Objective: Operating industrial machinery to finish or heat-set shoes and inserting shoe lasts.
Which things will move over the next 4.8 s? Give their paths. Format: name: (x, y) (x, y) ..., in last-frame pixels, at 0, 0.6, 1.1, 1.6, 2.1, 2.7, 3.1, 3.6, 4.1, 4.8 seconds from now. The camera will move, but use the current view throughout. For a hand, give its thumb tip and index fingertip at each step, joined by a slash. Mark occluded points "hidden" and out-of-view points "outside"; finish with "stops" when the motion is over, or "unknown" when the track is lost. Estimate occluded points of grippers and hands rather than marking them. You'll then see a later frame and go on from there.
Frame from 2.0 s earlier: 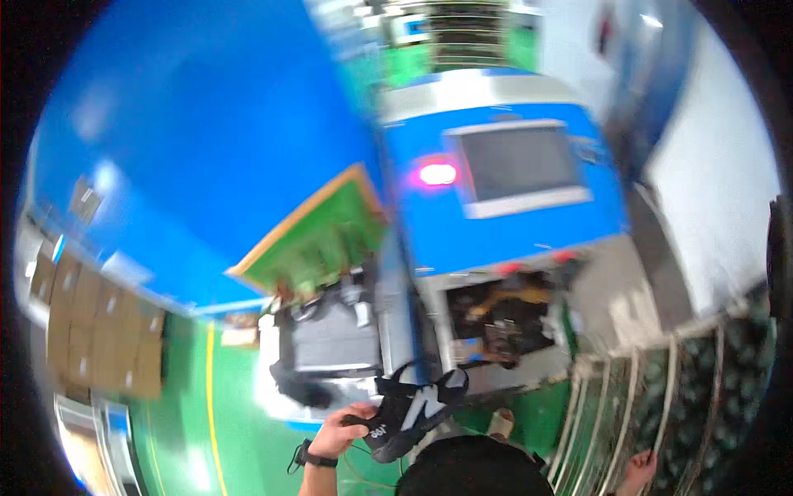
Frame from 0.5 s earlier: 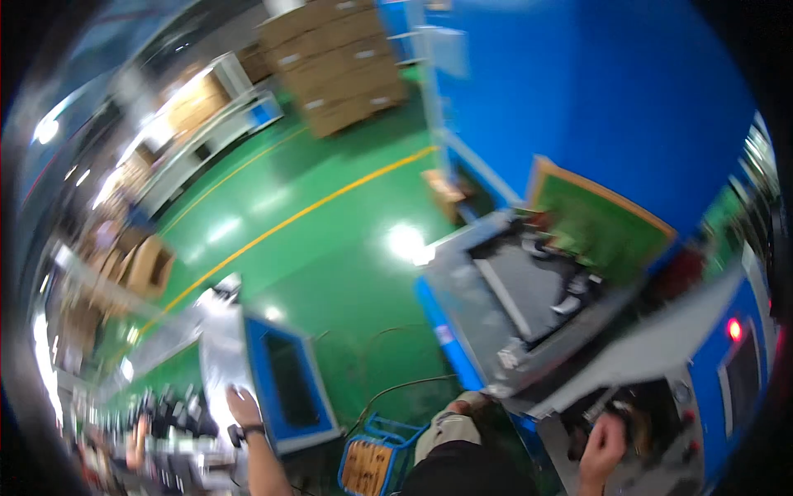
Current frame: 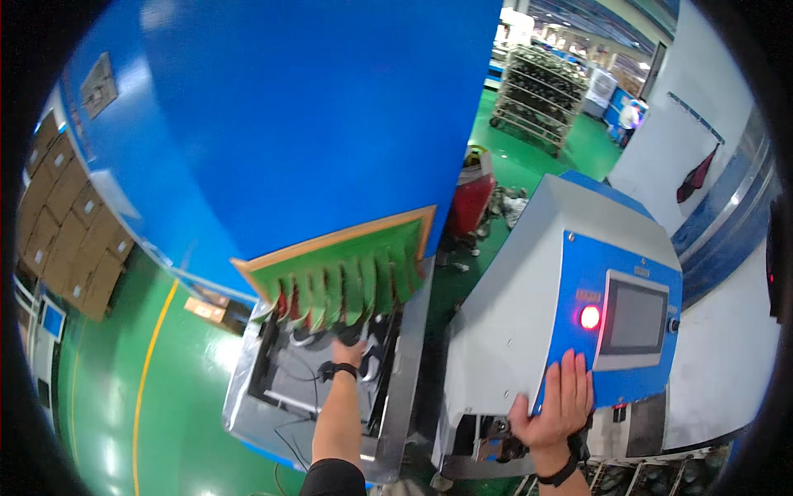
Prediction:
black sneaker with white logo: (356, 340) (398, 430) (497, 480) (550, 480) (538, 445) (541, 437) outside outside outside (272, 414)
dark green shoe last: hidden hidden hidden hidden hidden hidden (522, 452) (538, 483) outside hidden
left hand: (363, 345)/(345, 339) (392, 457)/(387, 427) outside outside (455, 491)/(447, 488) (486, 478)/(480, 484) (496, 487)/outside unknown
right hand: (524, 397)/(555, 364) (468, 468)/(516, 417) outside/(518, 461) (550, 478)/(569, 443) (526, 443)/(549, 406) (526, 457)/(559, 431) outside outside/(544, 485) outside (573, 452)/(593, 430)

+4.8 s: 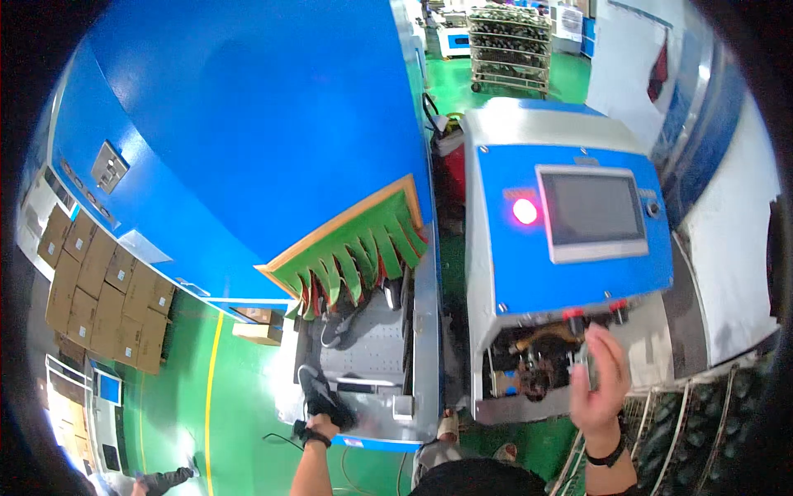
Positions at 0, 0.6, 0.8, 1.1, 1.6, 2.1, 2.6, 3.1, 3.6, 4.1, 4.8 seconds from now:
black sneaker with white logo: (341, 322) (352, 299) (380, 327) (450, 388) (587, 436) (568, 379) (564, 371) (571, 423) (521, 459) (482, 447) (430, 427)
dark green shoe last: hidden hidden hidden (423, 395) (557, 398) (560, 391) (563, 384) (565, 378) (551, 392) outside hidden
left hand: (343, 422)/(331, 418) (354, 320)/(338, 311) (377, 338)/(368, 331) (440, 424)/(435, 385) (537, 479)/(526, 484) (518, 418)/(515, 428) (509, 407)/(514, 415) (534, 421)/(543, 441) (503, 435)/(503, 446) (540, 429)/(528, 434) (388, 449)/(389, 436)
right hand: (579, 365)/(595, 338) (506, 326)/(532, 286) (505, 315)/(529, 282) (476, 425)/(494, 357) (583, 418)/(578, 404) (559, 390)/(572, 344) (559, 376)/(581, 336) (554, 458)/(575, 429) (550, 419)/(555, 401) outside (640, 495)/outside

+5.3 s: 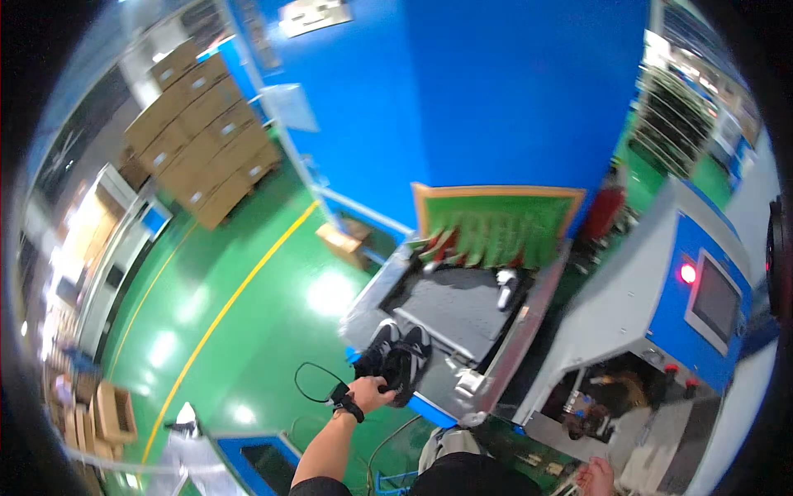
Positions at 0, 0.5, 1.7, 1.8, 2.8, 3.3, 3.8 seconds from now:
black sneaker with white logo: (375, 350) outside hidden hidden hidden hidden hidden
black sneaker with white logo: (406, 363) outside hidden hidden hidden hidden hidden
black sneaker with white logo: (508, 288) (508, 288) (514, 289) (510, 294) (612, 475) (637, 443) (624, 418)
left hand: (397, 394)/(386, 386) outside (490, 303)/(484, 299) (487, 307)/(483, 308) (556, 491)/(551, 487) (557, 442)/(546, 442) (531, 442)/(524, 438)
right hand: (596, 463)/(591, 463) (554, 441)/(551, 437) (631, 341)/(658, 322) (632, 337)/(657, 319) (570, 489)/(600, 451) (617, 438)/(646, 415) (603, 412)/(629, 402)

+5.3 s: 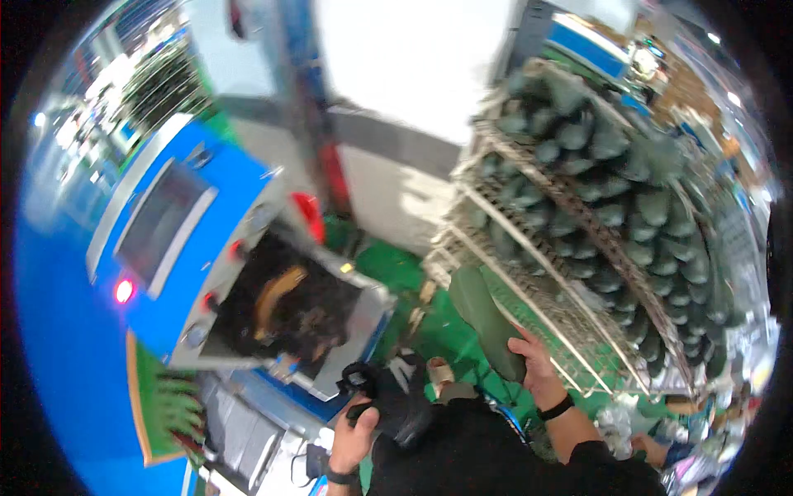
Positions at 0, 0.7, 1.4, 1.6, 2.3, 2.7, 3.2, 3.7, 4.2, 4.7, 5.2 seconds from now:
black sneaker with white logo: (396, 397) (437, 354) (260, 488) stops
black sneaker with white logo: hidden hidden hidden hidden (223, 432) (273, 426) (373, 359) (325, 321) (318, 323) (333, 325) (378, 405)
dark green shoe last: hidden hidden hidden hidden hidden (234, 450) (303, 383) (298, 353) (295, 330) (292, 304) (323, 337)
left hand: (371, 410)/(370, 404) (389, 345)/(400, 342) (284, 491)/outside (242, 473)/(242, 477) (238, 443)/(243, 440) (313, 454)/(306, 432) (368, 409)/(369, 415) (328, 383)/(337, 386) (324, 374)/(332, 373) (332, 369)/(351, 373) (350, 399)/(369, 402)
right hand: (506, 345)/(496, 325) (630, 332)/(627, 337) (203, 351)/(190, 320) (192, 353)/(172, 318) (197, 356)/(175, 323) (253, 425)/(241, 408) (359, 348)/(351, 353) (319, 330)/(288, 294) (299, 322)/(272, 285) (350, 350)/(331, 314) (334, 361)/(338, 337)

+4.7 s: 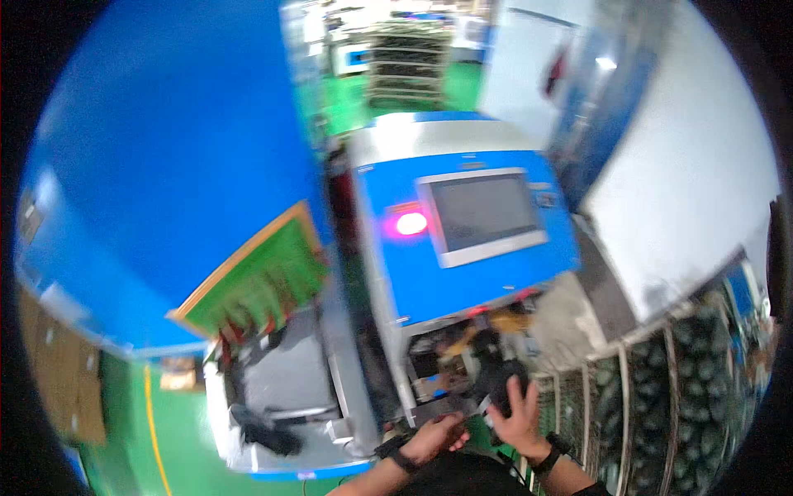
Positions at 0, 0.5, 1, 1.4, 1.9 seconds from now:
black sneaker with white logo: (502, 387) (453, 459) (422, 453) (395, 447) (359, 435)
dark green shoe last: (483, 347) (470, 385) (605, 490) outside hidden
left hand: (460, 413)/(468, 426) (442, 442)/(447, 452) (558, 444)/(546, 456) (507, 450)/(506, 447) (342, 466)/(335, 453)
right hand: (493, 412)/(513, 379) (476, 411)/(479, 392) outside outside (591, 451)/(585, 456)

